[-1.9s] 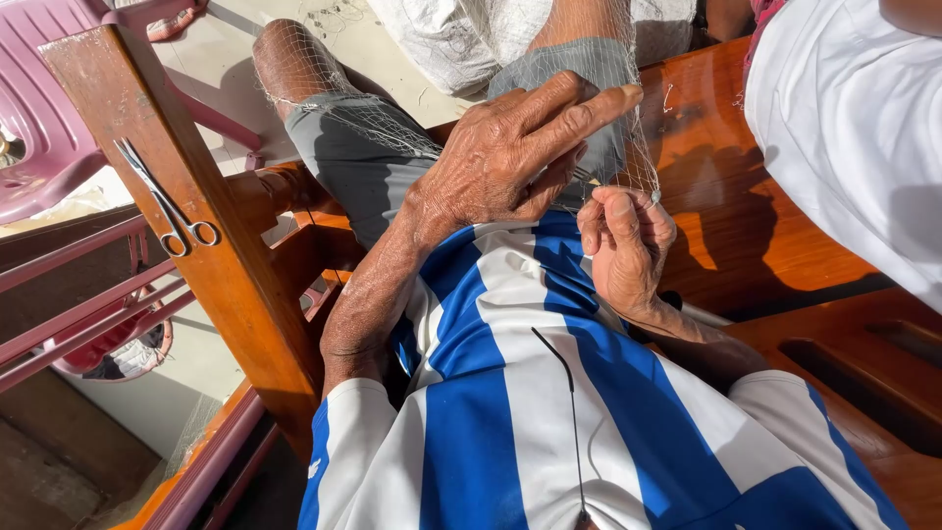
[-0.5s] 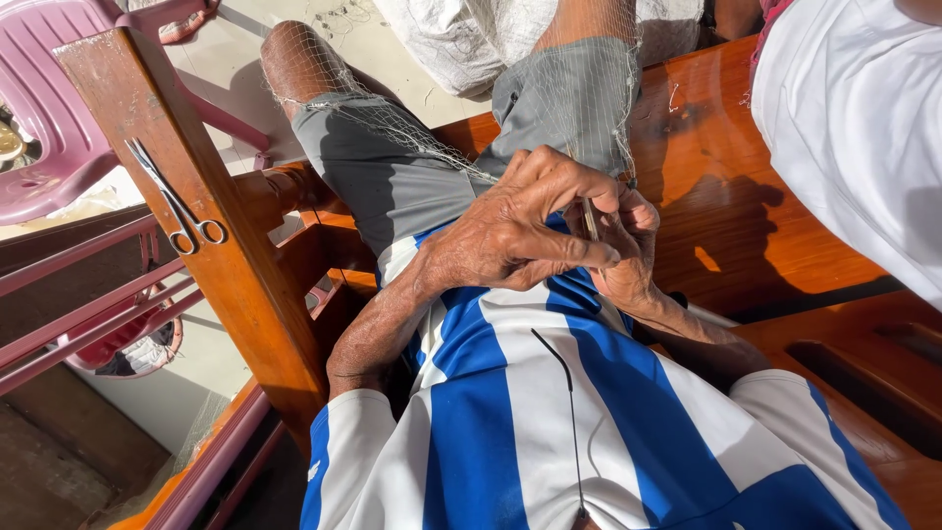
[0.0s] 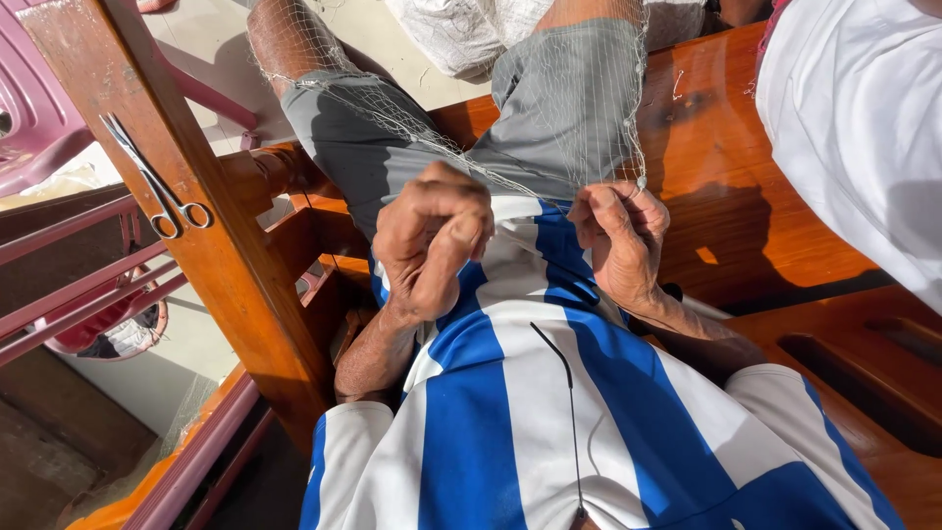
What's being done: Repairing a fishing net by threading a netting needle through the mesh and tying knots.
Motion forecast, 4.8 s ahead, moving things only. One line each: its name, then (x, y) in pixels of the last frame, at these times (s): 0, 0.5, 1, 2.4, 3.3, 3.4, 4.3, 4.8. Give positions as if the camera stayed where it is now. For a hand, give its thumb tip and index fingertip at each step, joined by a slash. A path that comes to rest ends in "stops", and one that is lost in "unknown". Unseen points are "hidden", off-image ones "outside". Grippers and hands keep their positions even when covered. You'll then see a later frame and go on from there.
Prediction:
wooden netting needle: (582, 233) (565, 249) hidden (498, 203) hidden hidden (548, 212) (551, 211)
white mesh fishing net: (581, 118) (585, 126) (593, 129) (587, 131) (587, 135) (585, 137) (589, 114) (576, 134)
left hand: (473, 222)/(489, 225) (575, 248)/(580, 243) (592, 282)/(591, 289) (542, 224)/(550, 219) (596, 279)/(565, 283) (599, 279)/(564, 284) (532, 237)/(573, 154) (527, 210)/(545, 213)
right hand: (596, 193)/(583, 200) (625, 213)/(596, 210) (624, 210)/(598, 215) (612, 216)/(595, 224) (560, 230)/(587, 211) (557, 236)/(584, 210) (616, 208)/(603, 217) (603, 221)/(590, 229)

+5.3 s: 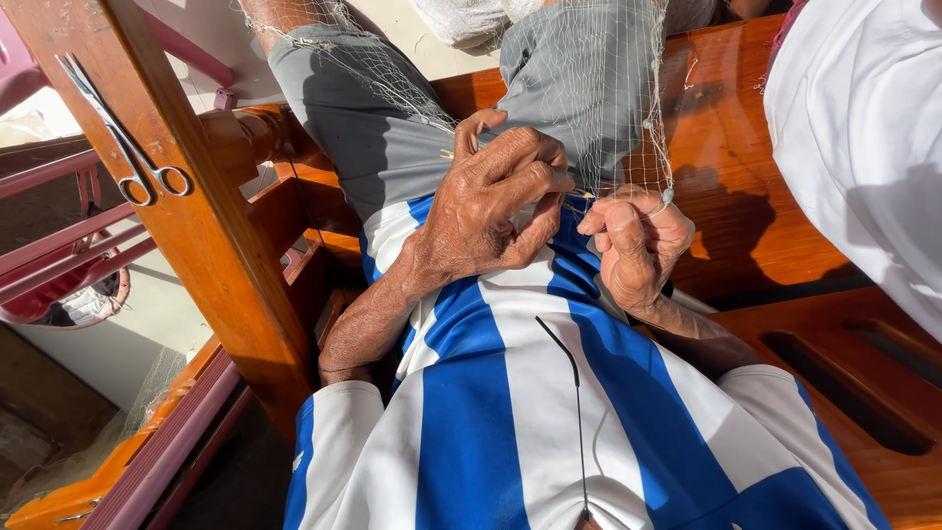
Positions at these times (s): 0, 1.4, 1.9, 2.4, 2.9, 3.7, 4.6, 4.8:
wooden netting needle: (574, 193) hidden (590, 100) (540, 149) (505, 183) (462, 187) (600, 282) (526, 207)
white mesh fishing net: (598, 112) (611, 89) (620, 107) (602, 101) (604, 106) (600, 105) (593, 94) (595, 93)
left hand: (557, 190)/(565, 193) (603, 198)/(609, 193) (599, 36)/(612, 33) (528, 153)/(535, 137) (557, 190)/(561, 191) (516, 195)/(515, 201) (616, 286)/(618, 287) (605, 287)/(619, 290)
right hand: (617, 208)/(599, 213) (595, 197)/(580, 206) (597, 198)/(581, 199) (639, 196)/(603, 215) (643, 185)/(601, 192) (636, 184)/(604, 168) (599, 170)/(581, 199) (598, 163)/(587, 196)

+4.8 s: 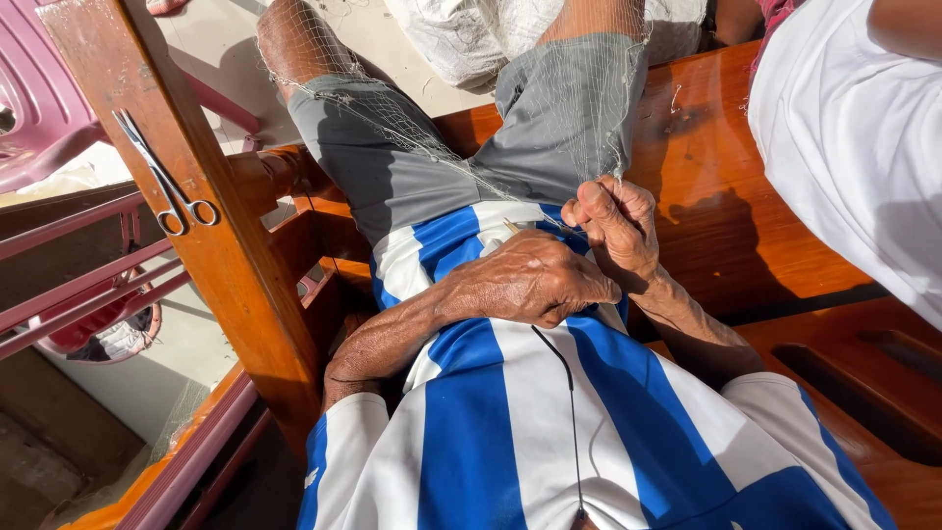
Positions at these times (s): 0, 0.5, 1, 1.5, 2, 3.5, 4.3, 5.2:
wooden netting needle: (517, 227) hidden hidden hidden hidden (576, 195) (584, 228) (592, 225)
white mesh fishing net: (577, 124) (593, 108) (536, 131) (443, 138) (475, 132) (541, 102) (535, 110) (552, 98)
left hand: (594, 298)/(607, 301) (568, 281)/(570, 275) (437, 91)/(477, 69) (360, 146)/(368, 145) (404, 165)/(398, 140) (463, 180)/(466, 163) (522, 214)/(526, 201) (549, 172)/(551, 171)
right hand: (585, 185)/(578, 217) (648, 158)/(609, 141) (511, 197)/(487, 169) (480, 180)/(462, 164) (491, 146)/(465, 133) (579, 149)/(558, 109) (614, 184)/(584, 163) (625, 182)/(592, 161)

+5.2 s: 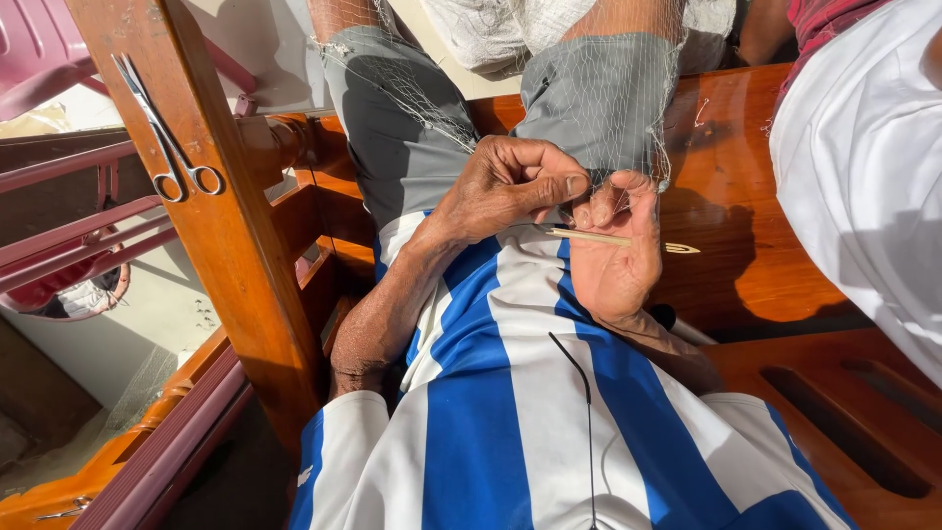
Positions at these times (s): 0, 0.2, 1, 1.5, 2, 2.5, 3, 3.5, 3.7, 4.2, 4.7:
wooden netting needle: (615, 240) (620, 240) (615, 243) (612, 246) (608, 245) (607, 240) (641, 280) (727, 339) (666, 257) (545, 220) (600, 248)
white mesh fishing net: (596, 106) (596, 110) (584, 120) (584, 124) (585, 122) (577, 125) (572, 115) (576, 118) (586, 111) (601, 102) (624, 114)
left hand: (587, 185)/(588, 183) (572, 180)/(568, 188) (563, 189)/(558, 195) (555, 192)/(548, 197) (604, 272)/(595, 267) (583, 235)/(598, 235) (612, 294)/(601, 291) (696, 344)/(659, 333) (634, 288)/(641, 283) (552, 246)/(547, 245) (592, 280)/(584, 279)
right hand: (655, 201)/(623, 175) (659, 203)/(626, 176) (655, 201)/(623, 174) (645, 203)/(609, 175) (636, 205)/(604, 174) (640, 202)/(598, 166) (623, 169)/(580, 148) (580, 205)/(568, 154) (610, 172)/(604, 155) (635, 165)/(626, 150) (656, 197)/(648, 179)

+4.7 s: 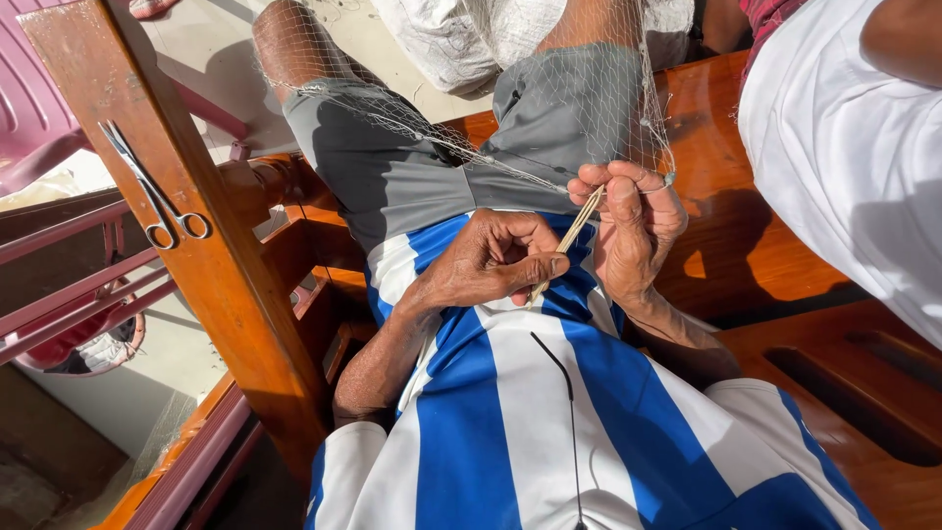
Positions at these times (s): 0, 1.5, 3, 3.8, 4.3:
wooden netting needle: (570, 238) (557, 221) (427, 120) (518, 273) (570, 314)
white mesh fishing net: (581, 110) (581, 113) (568, 119) (551, 129) (549, 126)
left hand: (565, 270)/(559, 270) (553, 254)/(555, 243) (416, 106)/(422, 114) (512, 313)/(525, 307) (556, 336)/(566, 333)
right hand: (623, 185)/(614, 169) (611, 190)/(601, 175) (609, 192)/(588, 180) (529, 229)/(565, 171) (543, 232)/(563, 166)

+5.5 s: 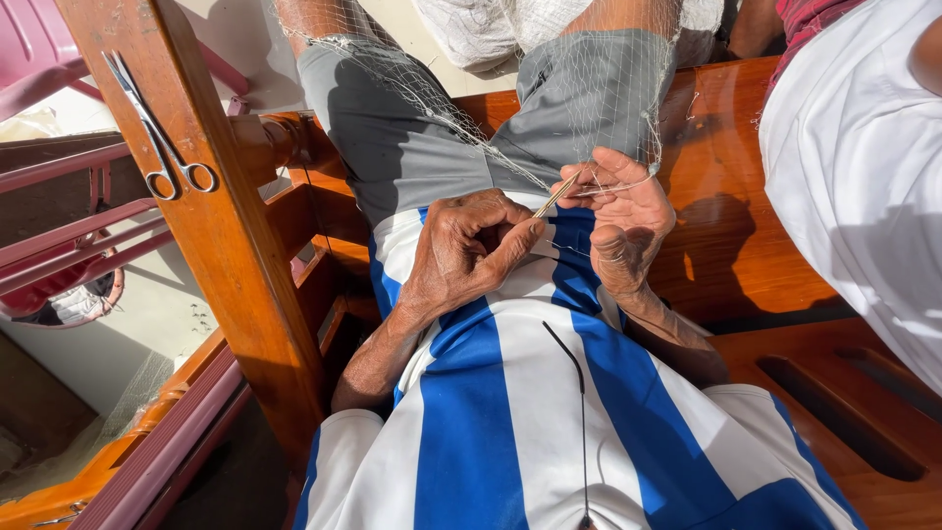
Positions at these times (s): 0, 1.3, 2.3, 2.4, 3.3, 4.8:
wooden netting needle: (545, 208) (543, 204) (563, 189) (566, 190) (574, 180) (626, 150)
white mesh fishing net: (589, 103) (586, 105) (587, 100) (591, 98) (589, 96) (619, 71)
left hand: (544, 223)/(536, 240) (540, 215)/(532, 232) (548, 205)/(550, 207) (551, 204)/(556, 203) (538, 190)/(548, 197) (623, 170)/(626, 158)
right hand: (601, 243)/(597, 153) (581, 240)/(593, 154) (573, 251)/(597, 150) (579, 252)/(598, 150) (593, 256)/(592, 146) (596, 186)/(589, 167)

